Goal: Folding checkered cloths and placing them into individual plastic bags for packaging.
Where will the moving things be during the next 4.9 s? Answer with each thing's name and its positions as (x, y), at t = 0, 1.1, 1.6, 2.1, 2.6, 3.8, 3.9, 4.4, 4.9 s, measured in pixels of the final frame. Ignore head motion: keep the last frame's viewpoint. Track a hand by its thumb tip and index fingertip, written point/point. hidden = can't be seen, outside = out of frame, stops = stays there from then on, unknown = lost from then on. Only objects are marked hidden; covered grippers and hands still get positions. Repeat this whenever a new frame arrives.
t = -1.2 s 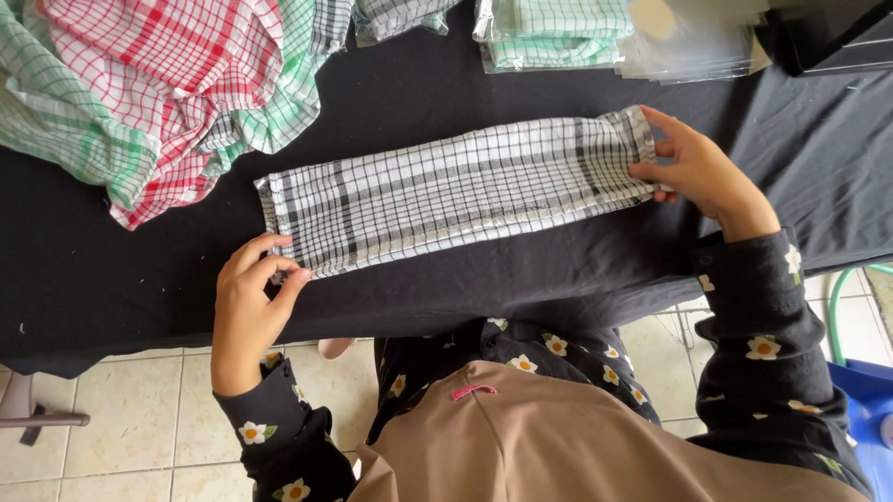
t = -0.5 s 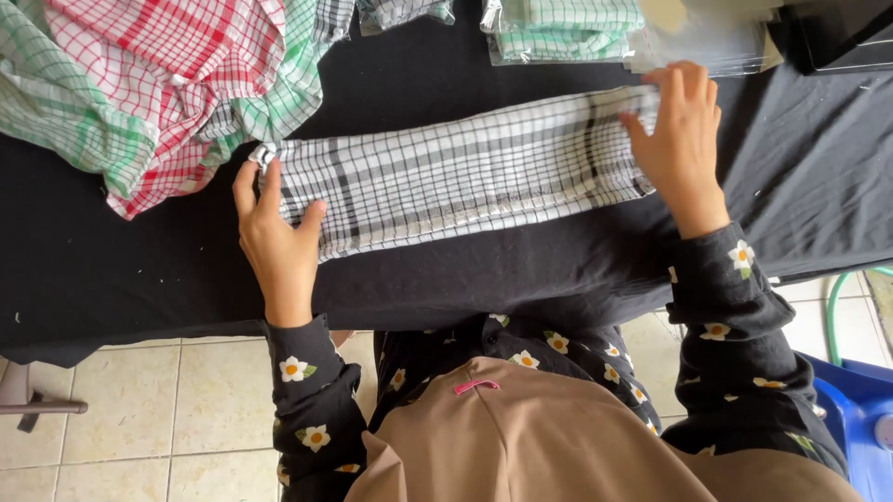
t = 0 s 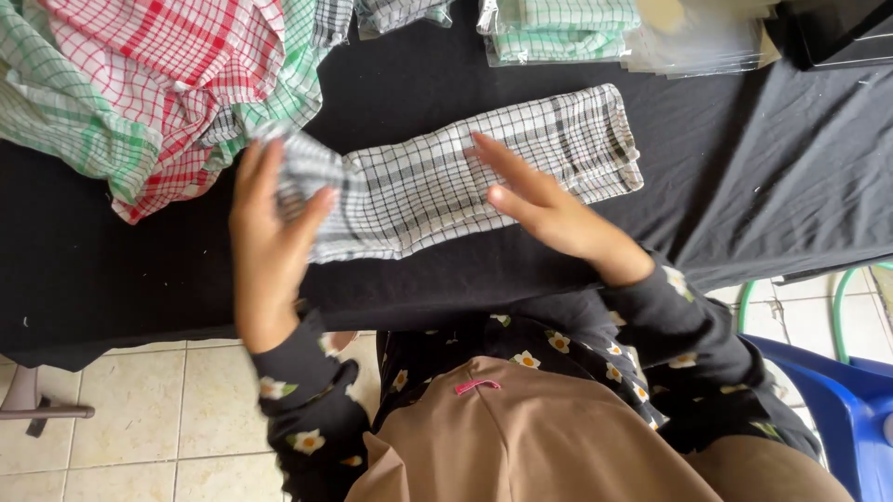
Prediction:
black-and-white checkered cloth: (453, 181) (496, 177) (531, 163) (539, 168) (502, 160) stops
clear plastic bag: hidden hidden hidden hidden (685, 33) (432, 55) (424, 60) (442, 53) (521, 19)
left hand: (341, 194)/(284, 137) (439, 228)/(392, 160) (532, 242)/(525, 190) (538, 240)/(506, 203) (502, 139)/(510, 106) (423, 63)/(433, 65) (410, 61)/(416, 72) (445, 66)/(436, 84) (483, 100)/(482, 49)
right hand: (488, 181)/(477, 133) (448, 245)/(434, 176) (561, 166)/(528, 169) outside (707, 25)/(713, 12) (548, 53)/(580, 11) (547, 56)/(555, 17) (553, 64)/(543, 16) (532, 81)/(509, 82)

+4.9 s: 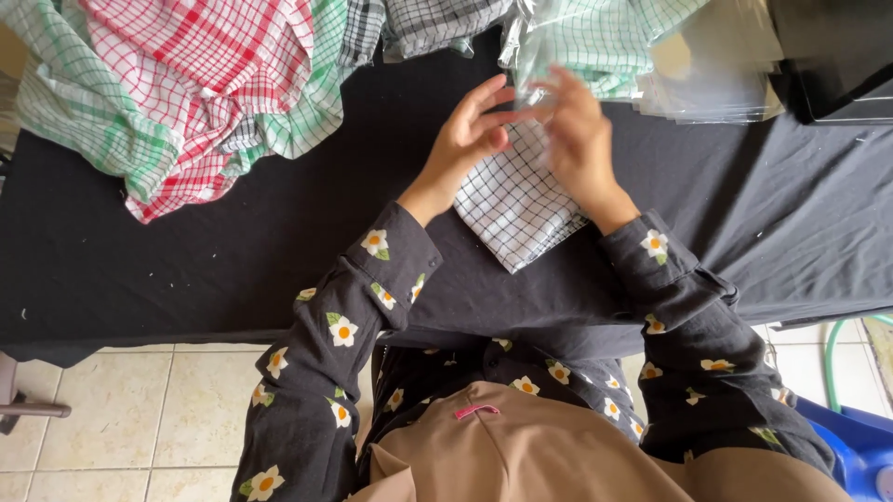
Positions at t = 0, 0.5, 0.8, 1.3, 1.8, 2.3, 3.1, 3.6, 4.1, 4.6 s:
black-and-white checkered cloth: (519, 192) (492, 206) (515, 208) (537, 128) (515, 124) (503, 151) (493, 182) (498, 180) (507, 186) (491, 160)
clear plastic bag: (541, 59) (443, 63) (442, 60) (432, 76) (417, 63) (439, 55) (466, 60) (464, 63) (471, 69) (459, 62)
left hand: (502, 131)/(501, 83) (418, 78)/(358, 36) (431, 80)/(361, 24) (427, 80)/(378, 37) (402, 61)/(407, 53) (436, 78)/(443, 47) (461, 122)/(487, 71) (480, 121)/(502, 85) (496, 153)/(514, 107) (473, 114)/(477, 109)
right hand: (547, 116)/(525, 115) (482, 182)/(478, 142) (488, 188)/(501, 149) (567, 101)/(545, 93) (558, 103)/(520, 96) (544, 115)/(509, 109) (511, 139)/(487, 140) (512, 129)/(503, 137) (517, 121)/(514, 142) (516, 125)/(525, 112)

